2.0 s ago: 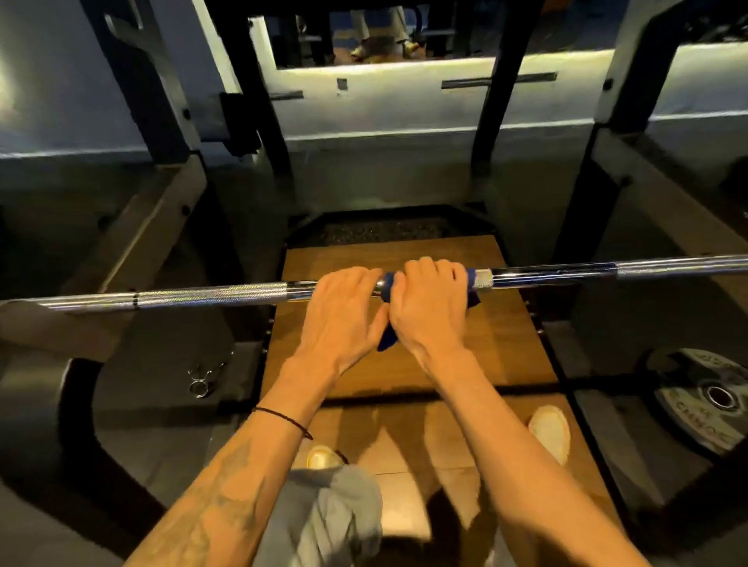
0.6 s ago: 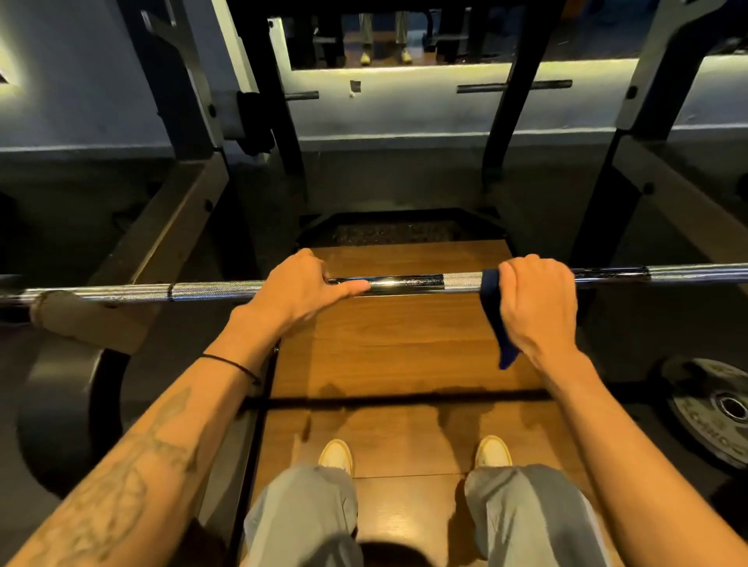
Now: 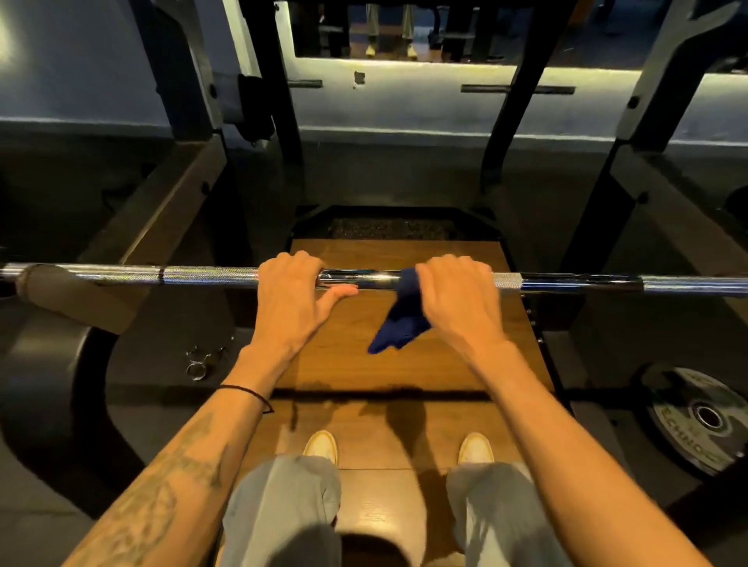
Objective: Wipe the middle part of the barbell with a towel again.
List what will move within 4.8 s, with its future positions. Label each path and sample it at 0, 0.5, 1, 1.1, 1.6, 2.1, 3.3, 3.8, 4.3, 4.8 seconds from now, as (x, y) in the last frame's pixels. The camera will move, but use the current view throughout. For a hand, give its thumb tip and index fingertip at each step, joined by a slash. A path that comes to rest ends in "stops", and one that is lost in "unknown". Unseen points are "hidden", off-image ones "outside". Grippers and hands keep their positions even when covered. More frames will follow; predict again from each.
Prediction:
dark blue towel: (408, 309) (361, 311) (490, 279) (462, 287) (437, 310) (333, 296) (334, 314) (353, 295) (402, 308) (444, 290)
left hand: (358, 281)/(320, 278) (354, 283)/(319, 275) (346, 272)/(317, 280) (346, 276)/(319, 275) (349, 282)/(322, 272) (329, 284)/(328, 272) (321, 280)/(289, 287) (312, 283)/(296, 271) (302, 279)/(295, 268) (283, 264)/(288, 262)
right hand: (433, 269)/(437, 289) (368, 265)/(372, 280) (473, 263)/(471, 283) (446, 263)/(442, 287) (454, 268)/(460, 281) (333, 273)/(339, 283) (344, 272)/(349, 284) (330, 271)/(335, 278) (343, 270)/(342, 286) (423, 270)/(425, 288)

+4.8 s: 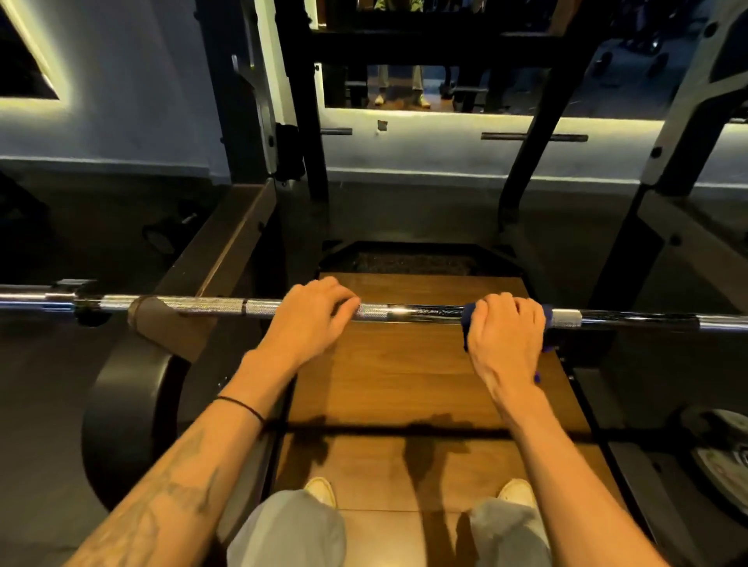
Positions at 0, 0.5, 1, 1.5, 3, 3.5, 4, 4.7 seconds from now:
dark blue towel: (505, 325) (434, 330) (358, 345) (435, 329) (446, 345) (354, 332) (436, 336) (403, 329)
steel barbell: (542, 317) (542, 319) (543, 317) (538, 319) (532, 319) (529, 318) (524, 317) (519, 315)
left hand: (357, 298)/(357, 296) (353, 304)/(322, 317) (346, 318)/(327, 303) (341, 318)/(328, 307) (312, 304)/(294, 312) (303, 315)/(281, 304) (303, 313)/(283, 303) (293, 298)/(274, 300)
right hand: (485, 306)/(485, 323) (456, 302)/(465, 321) (369, 302)/(373, 316) (408, 302)/(411, 322) (459, 303)/(457, 316) (333, 300)/(339, 317) (452, 302)/(451, 319) (413, 300)/(413, 315)

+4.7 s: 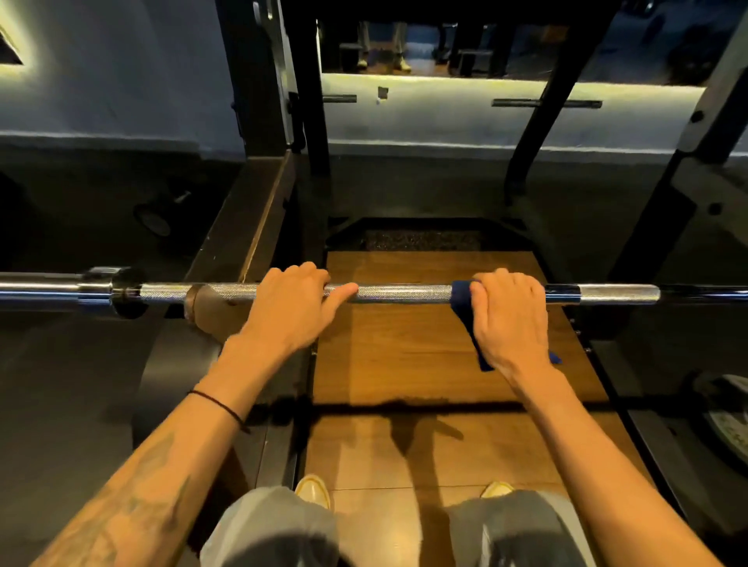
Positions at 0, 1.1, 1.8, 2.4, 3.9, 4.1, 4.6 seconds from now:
dark blue towel: (471, 311) (523, 298) (584, 302) (589, 320) (628, 313) (478, 338) (632, 346)
steel barbell: (619, 293) (619, 293) (626, 293) (631, 293) (630, 294) (637, 295) (638, 295)
left hand: (357, 281)/(326, 283) (342, 274)/(312, 282) (345, 301)/(322, 279) (320, 269)/(302, 298) (315, 271)/(291, 301) (312, 270)/(292, 299) (301, 268)/(286, 297)
right hand: (483, 280)/(480, 296) (506, 277)/(501, 297) (569, 280)/(563, 300) (625, 284)/(618, 300) (604, 285)/(595, 302) (423, 283)/(422, 304) (570, 281)/(564, 301)

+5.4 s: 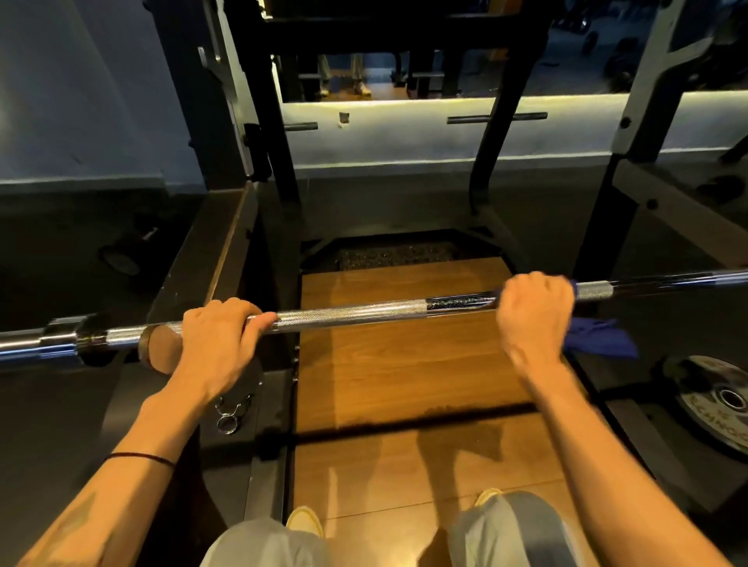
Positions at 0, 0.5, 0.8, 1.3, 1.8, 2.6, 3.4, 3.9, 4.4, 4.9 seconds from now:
dark blue towel: (579, 327) (439, 349) (551, 297) (336, 350) (456, 309) (501, 327) (330, 324) (526, 308) (350, 337) (480, 345)
left hand: (269, 308)/(264, 318) (269, 323)/(267, 287) (261, 325)/(261, 310) (251, 341)/(247, 318) (280, 316)/(259, 308) (274, 336)/(257, 308) (261, 319)/(264, 283) (266, 302)/(260, 329) (272, 289)/(254, 307) (258, 308)/(248, 318)
right hand: (518, 282)/(516, 303) (457, 290)/(465, 311) (536, 282)/(531, 302) (354, 301)/(368, 322) (444, 284)/(447, 311) (517, 278)/(516, 304) (300, 308)/(311, 318) (495, 283)/(495, 305) (323, 300)/(333, 317) (494, 283)/(501, 306)

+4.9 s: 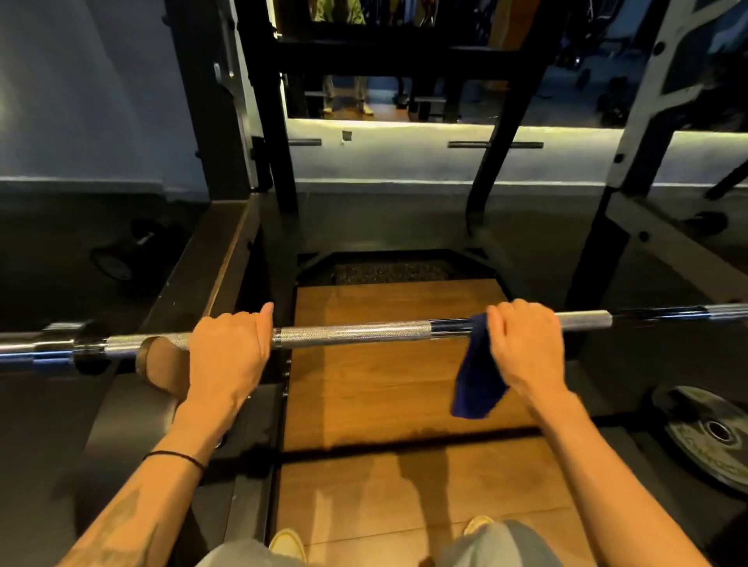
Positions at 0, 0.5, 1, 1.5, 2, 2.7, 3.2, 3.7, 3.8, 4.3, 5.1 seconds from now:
dark blue towel: (480, 369) (343, 339) (516, 331) (300, 365) (485, 349) (408, 355) (302, 339) (306, 345) (303, 352) (390, 362) (423, 360)
steel barbell: (577, 320) (577, 320) (578, 321) (576, 321) (573, 322) (575, 323) (561, 324) (556, 322) (552, 323) (537, 323) (558, 319)
left hand: (259, 322)/(248, 332) (274, 342)/(264, 325) (250, 355)/(254, 326) (249, 353)/(247, 335) (268, 363)/(255, 325) (263, 374)/(252, 323) (269, 355)/(257, 336) (277, 350)/(260, 329) (274, 351)/(260, 330) (269, 340)/(259, 328) (285, 340)/(264, 330)
right hand: (496, 308)/(502, 331) (315, 324)/(321, 341) (534, 309)/(534, 330) (280, 323)/(291, 338) (453, 312)/(451, 329) (412, 321)/(413, 328) (270, 324)/(276, 344) (270, 326)/(278, 341) (267, 326)/(275, 342) (409, 315)/(413, 336) (448, 310)/(446, 331)

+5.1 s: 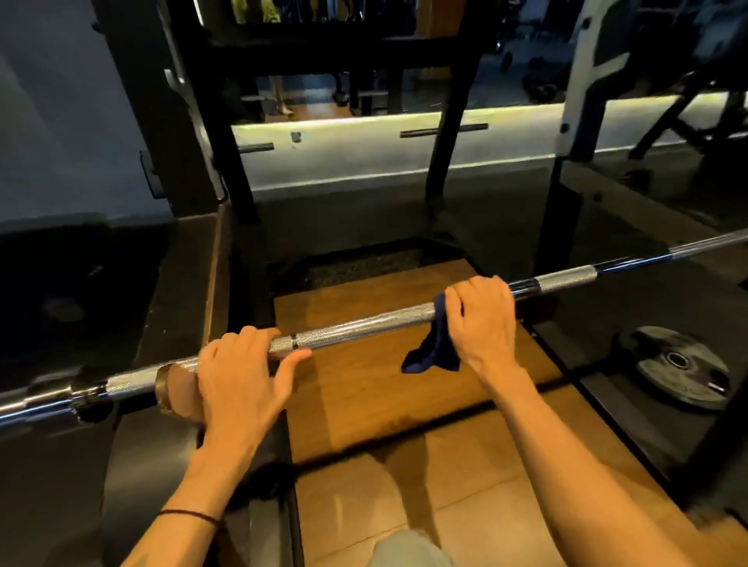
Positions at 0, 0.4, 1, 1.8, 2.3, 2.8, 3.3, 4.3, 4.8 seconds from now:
dark blue towel: (438, 341) (492, 297) (537, 281) (555, 298) (366, 349) (422, 322) (410, 332) (319, 361) (355, 342)
steel barbell: (566, 278) (568, 278) (573, 279) (574, 277) (565, 275) (569, 278) (564, 280) (541, 288) (529, 289)
left hand: (304, 346)/(276, 340) (306, 345)/(278, 339) (306, 344)/(277, 341) (308, 348)/(284, 337) (306, 333)/(276, 341) (289, 325)/(278, 354) (284, 356)/(274, 330) (154, 395)/(149, 360) (140, 388)/(141, 364)
right hand: (454, 289)/(454, 310) (479, 285)/(474, 302) (516, 277)/(508, 296) (523, 278)/(516, 294) (382, 309)/(390, 315) (406, 305)/(405, 314) (393, 305)/(390, 324) (251, 347)/(257, 343) (334, 324)/(336, 338)

